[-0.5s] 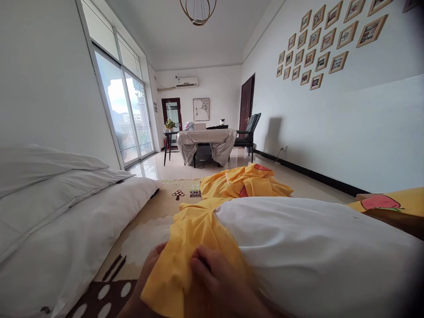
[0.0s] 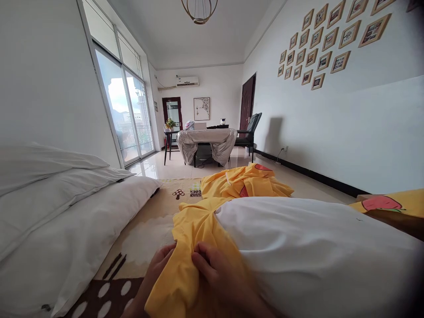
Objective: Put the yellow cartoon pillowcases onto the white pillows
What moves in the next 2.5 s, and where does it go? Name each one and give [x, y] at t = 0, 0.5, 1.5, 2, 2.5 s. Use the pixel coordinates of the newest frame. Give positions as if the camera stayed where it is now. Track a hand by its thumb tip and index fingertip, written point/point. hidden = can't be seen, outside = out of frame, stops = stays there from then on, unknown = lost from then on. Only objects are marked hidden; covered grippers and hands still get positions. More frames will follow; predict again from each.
yellow cartoon pillowcase: [193, 238] [196, 238] [201, 234] [198, 234] [203, 230]
left hand: [186, 253]/[186, 261] [187, 247]/[188, 254] [194, 255]/[195, 267] [195, 260]/[187, 261] [192, 257]/[191, 247]
right hand: [190, 253]/[197, 267] [195, 268]/[202, 278] [192, 254]/[195, 261] [189, 257]/[193, 264] [192, 248]/[195, 259]

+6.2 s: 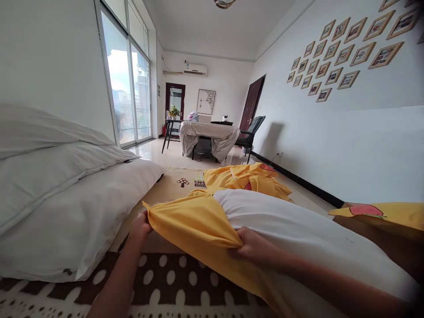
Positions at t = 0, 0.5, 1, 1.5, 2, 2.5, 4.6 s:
yellow cartoon pillowcase: [199, 226] [200, 221] [202, 223] [197, 229] [201, 230] [197, 229] [223, 226]
white pillow: [305, 243] [305, 243] [305, 243] [305, 243] [305, 243] [305, 243] [323, 253]
right hand: [231, 252]/[226, 252] [229, 228]/[223, 233] [230, 230]/[225, 239] [225, 269]/[214, 261] [229, 272]/[217, 263] [231, 269]/[213, 254] [270, 296]/[250, 273]

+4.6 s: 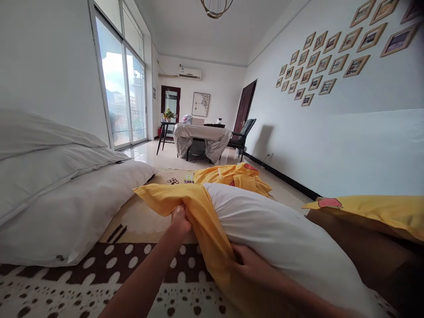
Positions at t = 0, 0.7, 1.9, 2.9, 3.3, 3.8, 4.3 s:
yellow cartoon pillowcase: [195, 214] [180, 232] [191, 228] [188, 236] [183, 237] [181, 236] [185, 238]
right hand: [224, 263]/[214, 250] [218, 257]/[216, 254] [213, 227]/[208, 226] [218, 214]/[220, 213] [197, 224]/[195, 221] [206, 216]/[206, 214] [237, 253]/[235, 253]

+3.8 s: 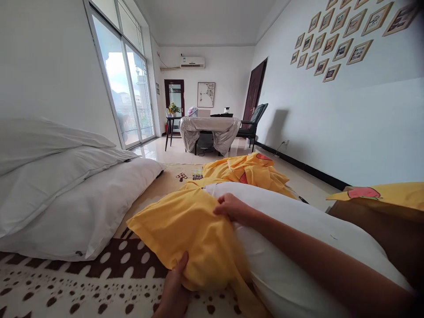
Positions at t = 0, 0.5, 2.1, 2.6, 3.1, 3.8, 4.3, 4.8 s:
yellow cartoon pillowcase: [189, 234] [193, 236] [193, 233] [190, 235] [192, 221] [217, 156] [200, 205] [187, 207]
white pillow: [295, 234] [297, 233] [292, 238] [300, 248] [346, 266] outside [335, 219] [294, 204]
right hand: [215, 213]/[214, 211] [250, 254]/[248, 254] [225, 205]/[220, 189] [225, 212]/[220, 194] [234, 188]/[228, 187] [242, 208]/[235, 205] [233, 240]/[229, 239] unknown

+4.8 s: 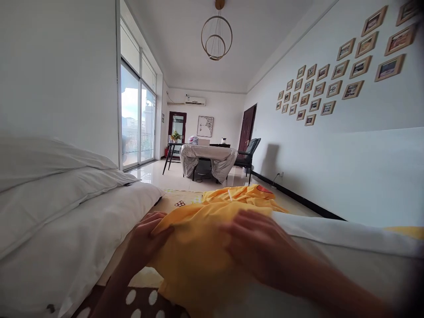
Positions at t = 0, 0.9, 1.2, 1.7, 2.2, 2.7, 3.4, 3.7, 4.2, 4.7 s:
yellow cartoon pillowcase: [199, 247] [197, 250] [197, 248] [205, 247] [203, 245] [203, 241] [216, 211] [220, 214] [219, 216] [217, 217]
white pillow: [325, 256] [302, 256] [302, 256] [302, 256] [302, 256] [302, 256] [306, 242] [302, 240] [299, 240] [299, 241]
left hand: [171, 227]/[172, 232] [156, 244]/[160, 230] [136, 232]/[134, 236] [140, 262]/[139, 268] [152, 244]/[158, 216] [176, 236]/[183, 218] [186, 243]/[185, 243] [195, 251]/[198, 260] [190, 255]/[197, 259] [180, 234]/[183, 237]

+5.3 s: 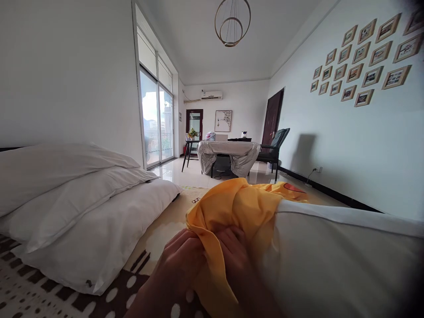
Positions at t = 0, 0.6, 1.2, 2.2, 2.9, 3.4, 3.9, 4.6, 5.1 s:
white pillow: [333, 260] [333, 261] [332, 261] [324, 253] stops
left hand: [200, 251]/[208, 251] [198, 249]/[203, 250] [198, 253]/[196, 264] [181, 233]/[179, 239] [188, 241]/[182, 253] [187, 242]/[185, 246] [183, 256]/[178, 257] [183, 237]/[176, 244] [175, 231]/[173, 238]
right hand: [215, 245]/[209, 253] [214, 246]/[206, 247] [216, 245]/[209, 250] [189, 235]/[189, 243] [197, 235]/[194, 245] [196, 237]/[194, 248] [190, 240]/[186, 250] [185, 247]/[181, 257] [188, 245]/[184, 255]

